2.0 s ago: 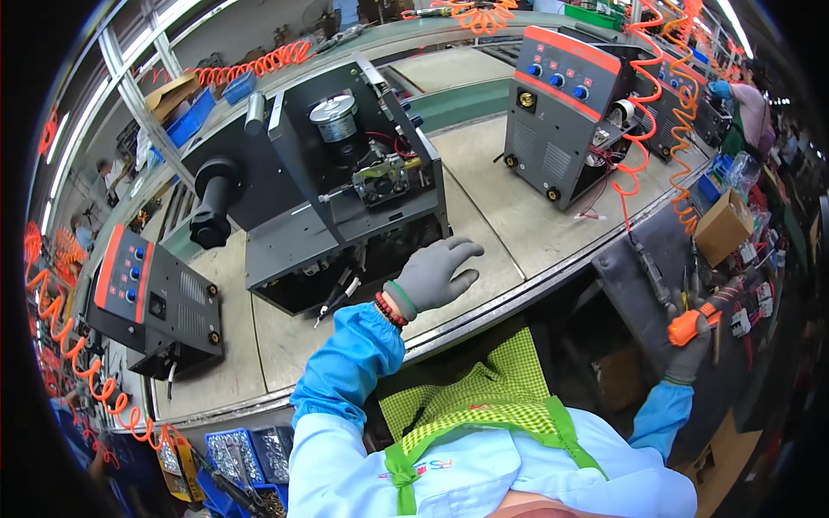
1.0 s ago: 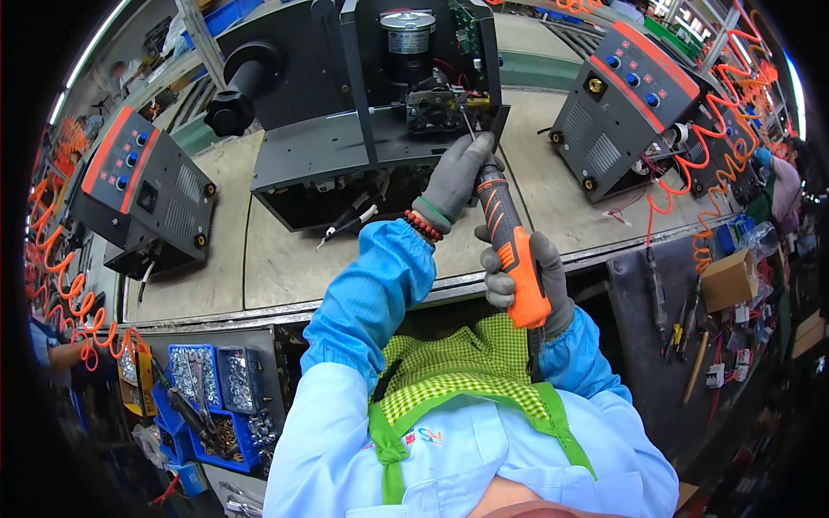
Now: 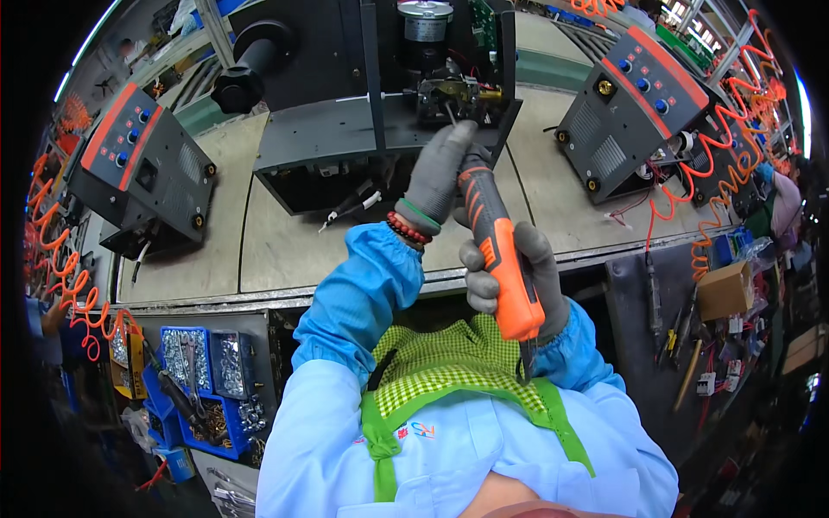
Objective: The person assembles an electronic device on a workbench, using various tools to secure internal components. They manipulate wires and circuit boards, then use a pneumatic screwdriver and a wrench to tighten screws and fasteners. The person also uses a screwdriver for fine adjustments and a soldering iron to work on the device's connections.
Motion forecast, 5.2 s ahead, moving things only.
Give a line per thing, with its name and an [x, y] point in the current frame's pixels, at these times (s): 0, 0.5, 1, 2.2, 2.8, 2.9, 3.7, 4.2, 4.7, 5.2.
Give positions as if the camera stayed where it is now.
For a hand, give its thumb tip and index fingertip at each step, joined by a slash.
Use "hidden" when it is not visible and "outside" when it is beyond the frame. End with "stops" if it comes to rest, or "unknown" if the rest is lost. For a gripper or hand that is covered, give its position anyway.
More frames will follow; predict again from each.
orange and black cordless screwdriver: [499, 243] [480, 234] [473, 236] [677, 349] [665, 370] [663, 383] hidden hidden hidden hidden
left hand: [464, 127]/[477, 129] [441, 119]/[461, 129] [394, 91]/[417, 106] [393, 218]/[402, 213] [396, 240]/[403, 234] [388, 244]/[395, 238] [270, 380]/[263, 369] [256, 439]/[253, 437] [219, 479]/[215, 473] outside
right hand: [532, 218]/[464, 216] [508, 206]/[450, 209] [503, 204]/[440, 208] [697, 332]/[686, 329] [680, 360]/[694, 350] [680, 364]/[693, 354] [416, 308]/[404, 294] [391, 273]/[386, 269] stops

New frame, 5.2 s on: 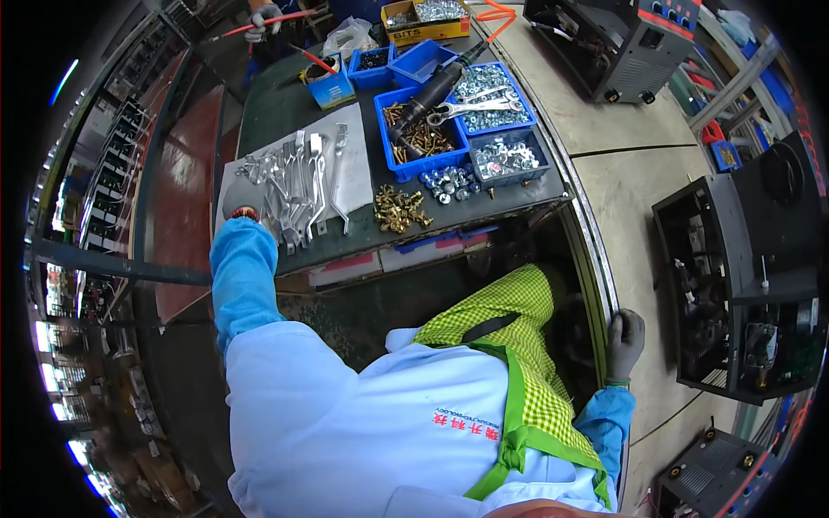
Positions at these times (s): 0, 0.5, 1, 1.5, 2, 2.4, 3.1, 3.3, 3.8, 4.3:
bent flat metal strip: hidden [318, 85] [637, 385] [637, 409] [630, 385] [624, 374] [645, 389] [647, 394] [670, 372] hidden
silver bolt with washer: hidden hidden hidden hidden hidden [669, 361] [662, 391] [660, 394] [671, 450] [679, 346]
left hand: [263, 172]/[251, 177] [310, 116]/[302, 117] [658, 347]/[656, 348] [666, 364]/[670, 358] [668, 347]/[674, 341] [668, 357]/[670, 353] [670, 388]/[662, 390] [668, 392]/[660, 393] [662, 452]/[672, 438] [671, 354]/[680, 340]
right hand: [621, 319]/[621, 316] [617, 318]/[623, 307] [650, 389]/[617, 374] [629, 410]/[618, 405] [628, 385]/[617, 374] [620, 373]/[608, 366] [612, 365]/[612, 366] [609, 365]/[610, 367] [617, 390]/[630, 389] [665, 394]/[667, 389]

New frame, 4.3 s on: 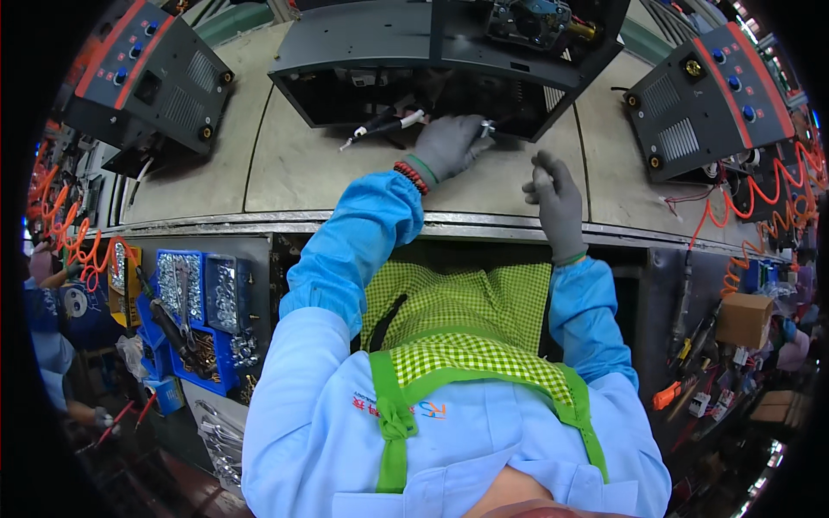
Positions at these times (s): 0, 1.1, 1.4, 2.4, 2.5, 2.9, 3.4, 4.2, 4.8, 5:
silver bolt with washer: [487, 127] [503, 128] [507, 133] hidden hidden hidden hidden hidden hidden hidden
left hand: [491, 142]/[482, 122] [497, 137]/[486, 128] [503, 147]/[494, 135] [531, 130]/[518, 124] [533, 129]/[522, 123] [532, 128]/[527, 124] [531, 135]/[530, 129] [520, 130]/[515, 124] [525, 128]/[518, 112] [527, 130]/[519, 121]
right hand: [536, 170]/[534, 159] [517, 97]/[519, 98] [519, 101]/[522, 101] [551, 144]/[553, 136] [568, 161]/[571, 154] [539, 151]/[561, 126] [521, 155]/[552, 125] stops

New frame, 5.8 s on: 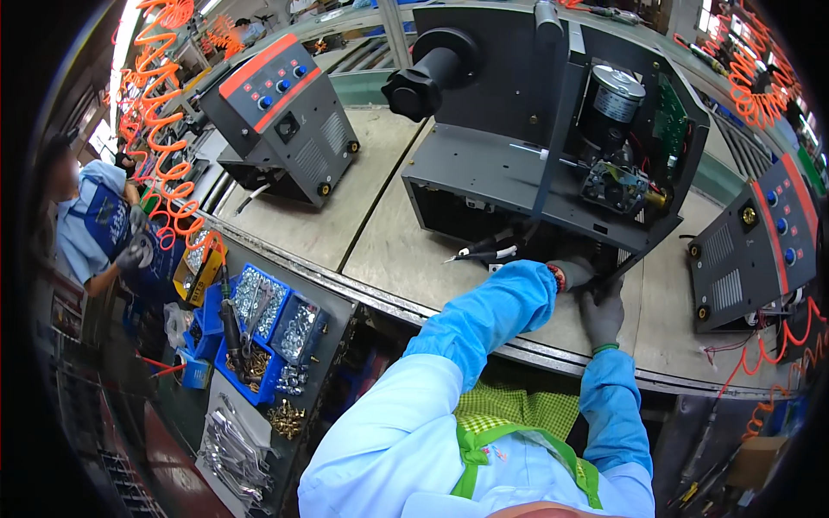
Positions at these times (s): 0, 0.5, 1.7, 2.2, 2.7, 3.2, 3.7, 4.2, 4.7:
grey pneumatic screwdriver: hidden hidden hidden [702, 438] [699, 457] [654, 399] [521, 401] [524, 391] [516, 378]
small brass screw: hidden hidden hidden hidden hidden hidden [485, 308] [511, 293] [504, 283]
left hand: [599, 268]/[595, 258] [605, 263]/[601, 257] [297, 410]/[298, 398] [388, 350]/[393, 335] [534, 331]/[541, 332] [550, 295]/[563, 305] [481, 295]/[495, 314] [489, 276]/[480, 263] [491, 255]/[490, 248]
right hand: [588, 293]/[612, 274] [591, 291]/[617, 272] [607, 307]/[621, 287] [698, 447]/[703, 425] [714, 443]/[715, 434] [653, 431]/[659, 406] [527, 442]/[527, 426] [530, 419]/[516, 407] [520, 406]/[510, 394]

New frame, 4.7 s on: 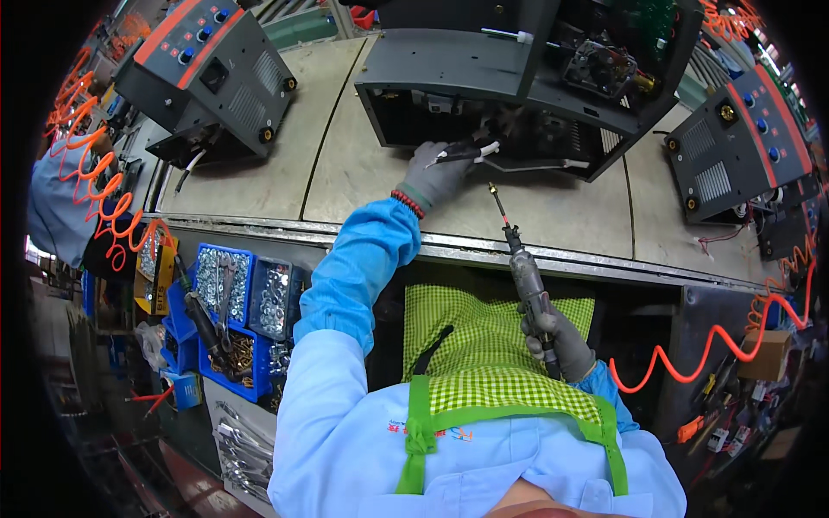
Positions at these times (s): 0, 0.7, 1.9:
bent flat metal strip: [528, 166] [531, 144] [541, 144]
grey pneumatic screwdriver: [531, 290] [512, 240] [482, 218]
left hand: [468, 164]/[465, 157] [483, 132]/[479, 121] [476, 151]/[477, 141]
right hand: [541, 320]/[524, 309] [518, 260]/[501, 257] [487, 232]/[464, 228]

